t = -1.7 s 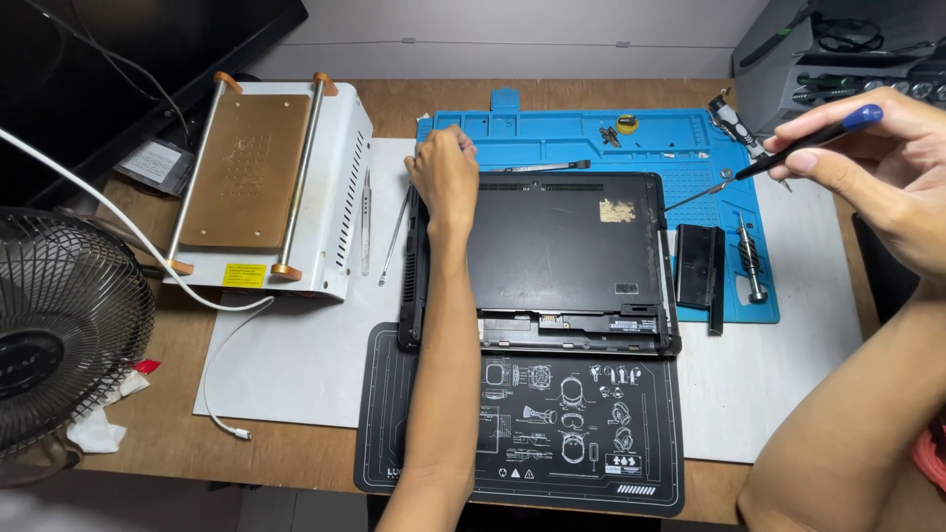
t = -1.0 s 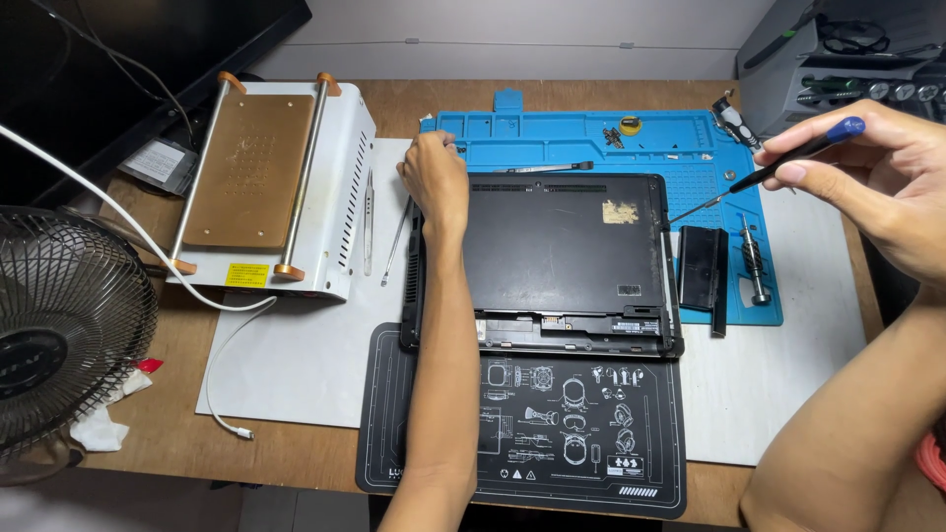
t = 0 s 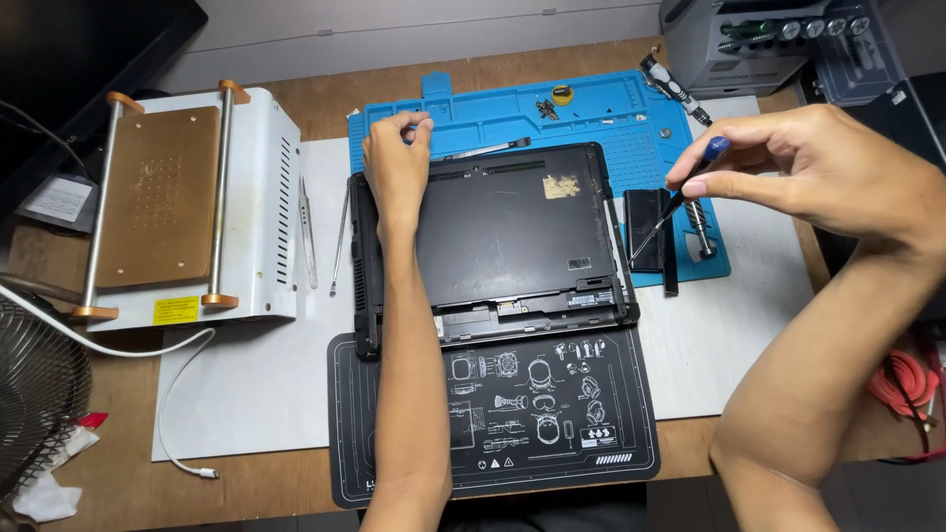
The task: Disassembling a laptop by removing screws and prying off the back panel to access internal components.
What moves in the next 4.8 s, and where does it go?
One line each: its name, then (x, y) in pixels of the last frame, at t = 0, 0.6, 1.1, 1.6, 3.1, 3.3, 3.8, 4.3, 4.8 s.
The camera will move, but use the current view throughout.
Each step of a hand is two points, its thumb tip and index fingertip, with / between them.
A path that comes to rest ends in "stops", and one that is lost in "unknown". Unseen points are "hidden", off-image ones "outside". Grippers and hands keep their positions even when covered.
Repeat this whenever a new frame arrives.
black screwdriver with blue cap: (680, 197) (672, 207) (670, 208) (687, 234) (673, 235) stops
left hand: (427, 122)/(429, 119) (437, 119)/(438, 117) (569, 180)/(584, 164) (657, 254)/(691, 234) (678, 265)/(701, 248) (670, 252)/(689, 248) (671, 258)/(681, 253) (670, 251)/(659, 245) (669, 249)/(673, 249)
right hand: (696, 192)/(670, 187) (686, 204)/(660, 201) (680, 209)/(658, 201) (700, 251)/(694, 242) (710, 230)/(673, 229) (715, 236)/(677, 232) (714, 240)/(676, 236) stops

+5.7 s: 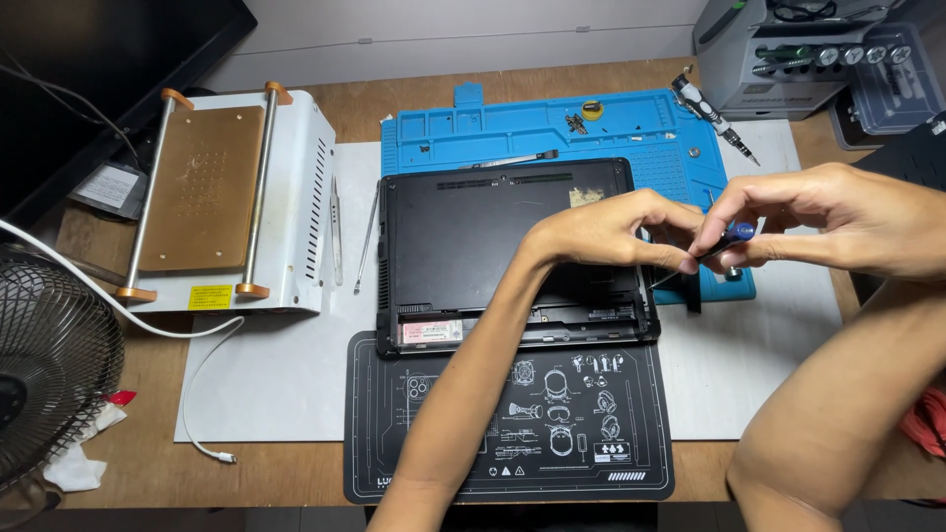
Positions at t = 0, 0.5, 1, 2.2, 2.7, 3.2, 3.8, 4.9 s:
black screwdriver with blue cap: (707, 254) (703, 254) (715, 243) (747, 197) (726, 230) (699, 238) (701, 244) (704, 249)
left hand: (699, 274)/(726, 265) (688, 290)/(693, 262) (640, 282)/(649, 268) (641, 259)/(638, 265) (619, 256)/(640, 275) (619, 263)/(631, 279) (632, 274)/(634, 279) (634, 276)/(642, 276)
right hand: (740, 253)/(698, 254) (740, 247)/(695, 254) (762, 225)/(719, 225) (792, 189)/(770, 171) (752, 226)/(727, 216) (728, 238)/(694, 232) (730, 246)/(696, 239) (734, 253)/(700, 243)

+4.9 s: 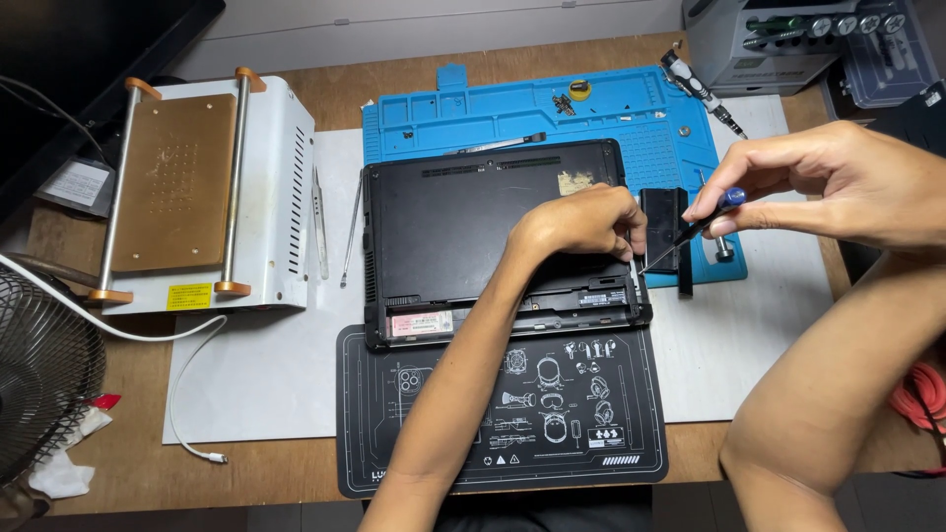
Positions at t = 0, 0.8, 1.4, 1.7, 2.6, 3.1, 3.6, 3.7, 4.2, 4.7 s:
black screwdriver with blue cap: (698, 228) (695, 227) (702, 238) (698, 230) (711, 219) (756, 163) (740, 132) (734, 134) (739, 122) (732, 113)
left hand: (627, 257)/(636, 258) (626, 256)/(635, 258) (706, 264)/(726, 254) (694, 249)/(713, 243) (631, 262)/(639, 252) (586, 205)/(597, 214) (401, 143)/(409, 136) (393, 142)/(402, 122) (454, 176)/(425, 161) (487, 186)/(445, 153)
right hand: (729, 230)/(694, 221) (729, 228)/(695, 222) (735, 251)/(694, 247) (727, 237)/(684, 238) (742, 225)/(697, 220) (790, 163)/(765, 148) (763, 126)/(750, 100) (756, 128)/(740, 103) (755, 103)/(751, 77) (740, 84)/(741, 57)

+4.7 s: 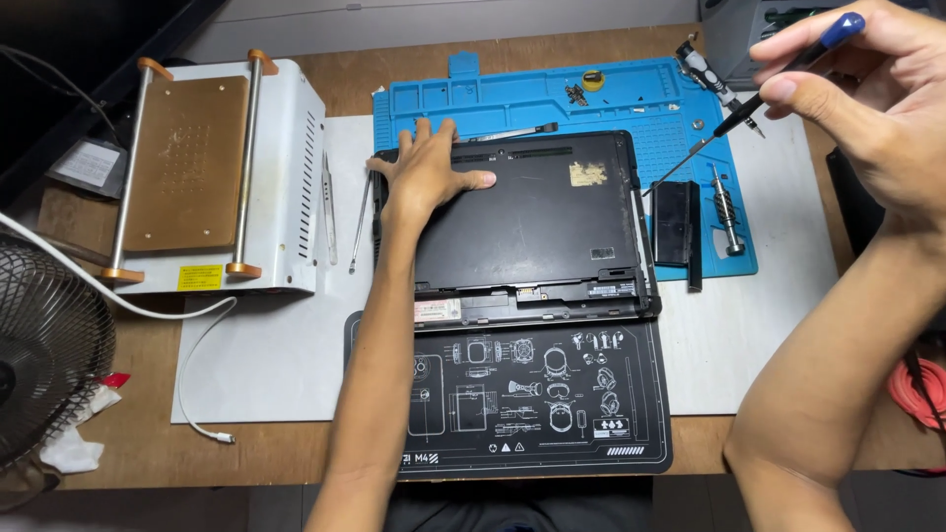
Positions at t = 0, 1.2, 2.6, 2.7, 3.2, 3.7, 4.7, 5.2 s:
black screwdriver with blue cap: (751, 105) (539, 207) (636, 145) (632, 141) (627, 141) (633, 140) (510, 328) (504, 334)
left hand: (496, 176)/(454, 141) (456, 169)/(456, 146) (430, 181)/(402, 155) (429, 180)/(402, 155) (431, 182)/(401, 154) (411, 225)/(393, 185) (434, 335)/(399, 287) (428, 334)/(400, 287)
right hand: (761, 75)/(763, 47) (538, 198)/(538, 167) (590, 169)/(607, 135) (589, 168)/(609, 135) (589, 172)/(611, 138) (587, 166)/(612, 140) (498, 337)/(503, 272) (529, 319)/(500, 274)

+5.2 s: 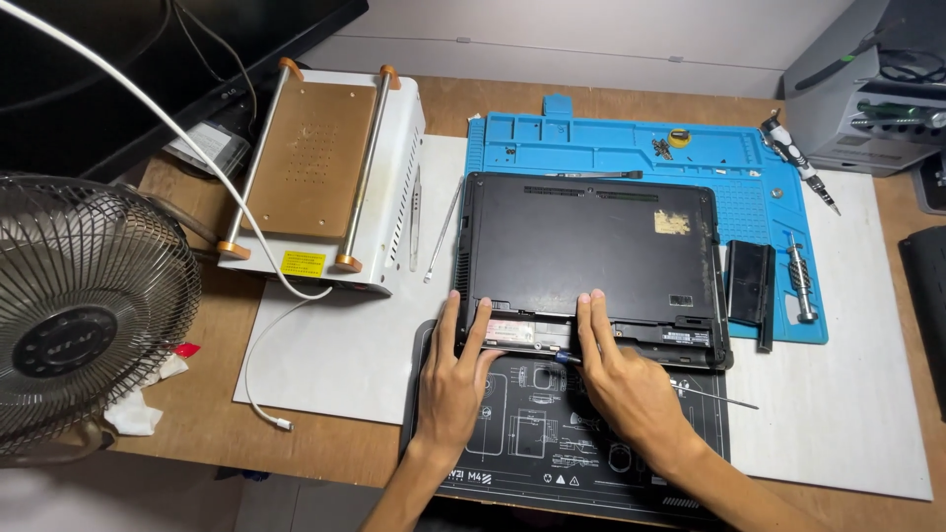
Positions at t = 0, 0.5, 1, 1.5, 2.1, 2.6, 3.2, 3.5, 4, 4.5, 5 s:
black screwdriver with blue cap: (576, 362) (577, 362) (574, 362) (571, 360) (579, 356) (581, 360) (572, 363) (578, 360) (579, 365) (631, 197) (592, 161)
left hand: (497, 351)/(485, 301) (494, 351)/(485, 301) (492, 348)/(485, 299) (496, 346)/(488, 301) (495, 347)/(493, 306) (458, 344)/(496, 306) (453, 348)/(494, 308) (493, 342)/(483, 302) (481, 339)/(489, 304) (494, 346)/(500, 306) (515, 351)/(496, 306)
right hand: (603, 351)/(581, 303) (609, 351)/(581, 302) (615, 348)/(581, 303) (612, 359)/(579, 301) (573, 359)/(586, 304) (601, 356)/(588, 306) (616, 350)/(582, 306) (608, 353)/(585, 307) (614, 355)/(582, 308) (600, 264)/(623, 199) (579, 222)/(586, 179)

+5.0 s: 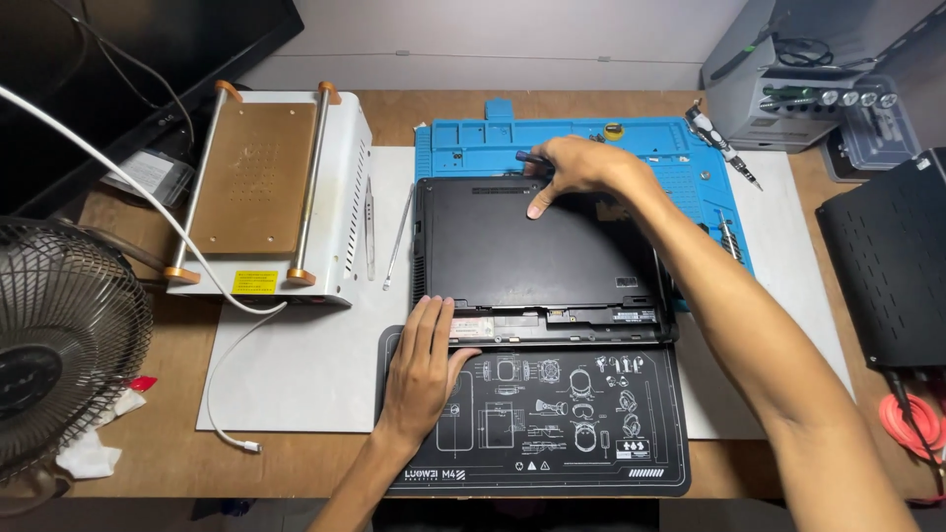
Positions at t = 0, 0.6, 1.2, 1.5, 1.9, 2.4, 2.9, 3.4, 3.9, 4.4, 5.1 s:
black screwdriver with blue cap: (534, 160) (532, 158) (528, 156) (526, 156) (523, 154) (521, 156) (482, 300) (484, 345) (479, 351) (478, 344) (630, 184)
right hand: (527, 219)/(531, 178) (527, 220)/(533, 178) (532, 220)/(540, 178) (531, 217)/(542, 178) (531, 216)/(543, 173) (529, 217)/(542, 176) (482, 333)/(480, 263) (519, 341)/(489, 290) (526, 341)/(486, 292) (523, 344)/(485, 287) (607, 210)/(625, 181)

